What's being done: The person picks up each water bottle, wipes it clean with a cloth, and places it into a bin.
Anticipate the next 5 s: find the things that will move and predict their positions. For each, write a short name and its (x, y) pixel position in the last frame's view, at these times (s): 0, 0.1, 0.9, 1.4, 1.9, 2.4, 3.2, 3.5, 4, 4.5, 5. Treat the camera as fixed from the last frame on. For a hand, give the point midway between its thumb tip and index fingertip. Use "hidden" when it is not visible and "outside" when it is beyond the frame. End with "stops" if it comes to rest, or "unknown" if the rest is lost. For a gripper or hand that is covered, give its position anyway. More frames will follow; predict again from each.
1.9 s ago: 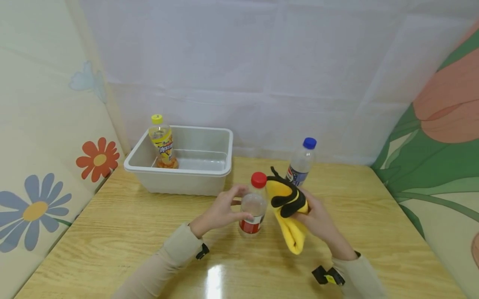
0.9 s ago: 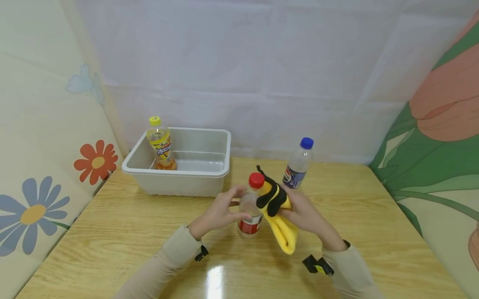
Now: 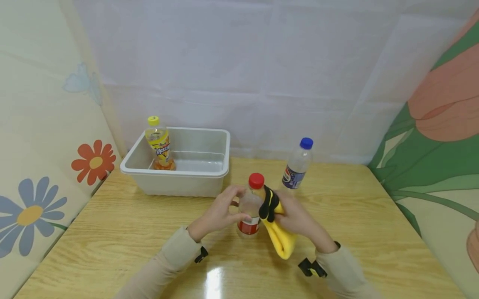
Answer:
yellow cloth with black trim: (276, 222) (276, 223) (272, 233) (272, 234) (274, 235) (275, 235) (286, 222) (288, 217) (286, 210) (283, 211) (282, 213)
left hand: (253, 206) (253, 206) (253, 203) (253, 199) (261, 194) (261, 193) (259, 193) (258, 195) stops
right hand: (274, 208) (275, 209) (271, 216) (271, 216) (272, 217) (274, 217) (289, 207) (292, 203) (288, 195) (279, 194) (278, 195)

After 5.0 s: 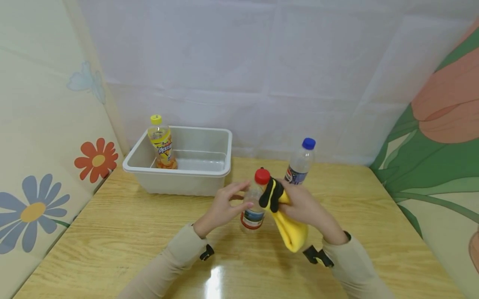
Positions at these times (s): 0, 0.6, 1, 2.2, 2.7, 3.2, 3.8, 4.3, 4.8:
yellow cloth with black trim: (284, 213) (282, 213) (282, 213) (278, 216) (276, 222) (275, 227) (272, 232) (278, 222) (283, 212)
right hand: (279, 195) (279, 196) (278, 197) (277, 198) (276, 204) (275, 208) (278, 214) (289, 210) (294, 202)

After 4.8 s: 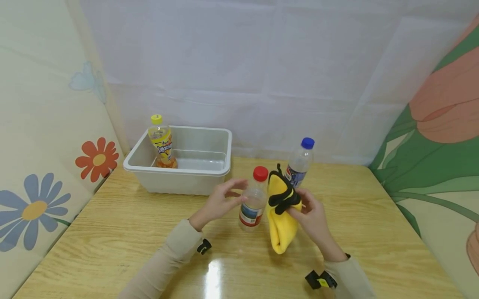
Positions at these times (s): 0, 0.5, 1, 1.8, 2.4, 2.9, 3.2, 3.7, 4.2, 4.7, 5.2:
yellow cloth with black trim: (282, 211) (281, 207) (278, 205) (276, 206) (274, 211) (271, 216) (269, 219) (269, 223) (269, 228) stops
right hand: (293, 201) (292, 196) (286, 190) (283, 190) (281, 196) (278, 202) (277, 205) (276, 207) (275, 212) (276, 214) (280, 213)

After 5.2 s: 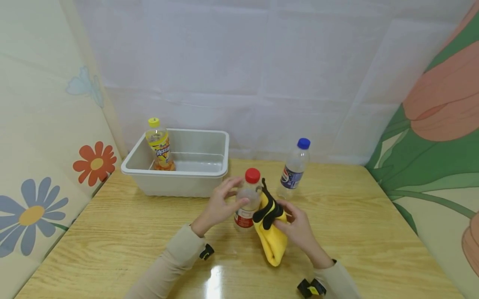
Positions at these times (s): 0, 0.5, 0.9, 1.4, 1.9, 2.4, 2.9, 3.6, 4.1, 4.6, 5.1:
yellow cloth with black trim: (270, 228) (272, 212) (271, 208) (270, 208) (269, 214) (267, 220) (266, 223) (266, 226) (267, 229) (267, 234) (272, 221)
right hand: (278, 213) (282, 199) (280, 195) (277, 194) (275, 199) (273, 203) (270, 208) (271, 210) (272, 215) (272, 218) (280, 206)

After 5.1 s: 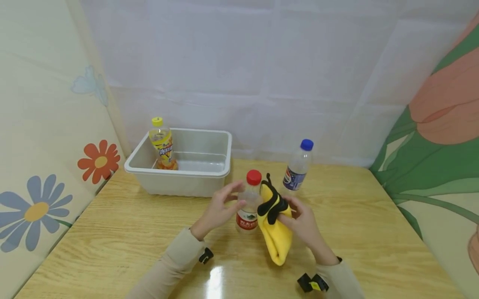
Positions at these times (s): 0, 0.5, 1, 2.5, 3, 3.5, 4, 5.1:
yellow cloth with black trim: (274, 223) (275, 212) (273, 214) (270, 227) (281, 226) (298, 230) (311, 243) (306, 245)
left hand: (248, 193) (249, 194) (249, 194) (249, 194) (250, 195) (250, 194) (249, 195) (237, 195)
right hand: (282, 207) (282, 195) (277, 194) (272, 207) (285, 209) (301, 215) (309, 228) (298, 237)

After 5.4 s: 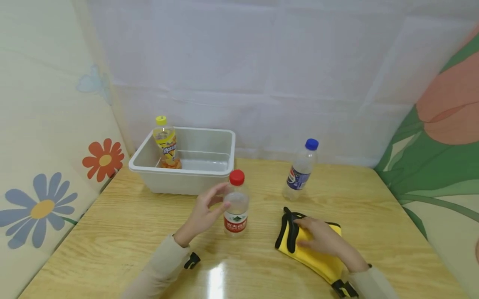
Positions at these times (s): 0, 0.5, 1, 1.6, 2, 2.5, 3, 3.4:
clear water bottle with red cap: (236, 205) (225, 205) (217, 203) (212, 199) (207, 192) (202, 166) (192, 138) (188, 125)
left hand: (233, 194) (220, 196) (210, 194) (205, 190) (198, 180) (192, 152) (181, 124) (177, 105)
right hand: (299, 234) (276, 200) (254, 179) (234, 172) stops

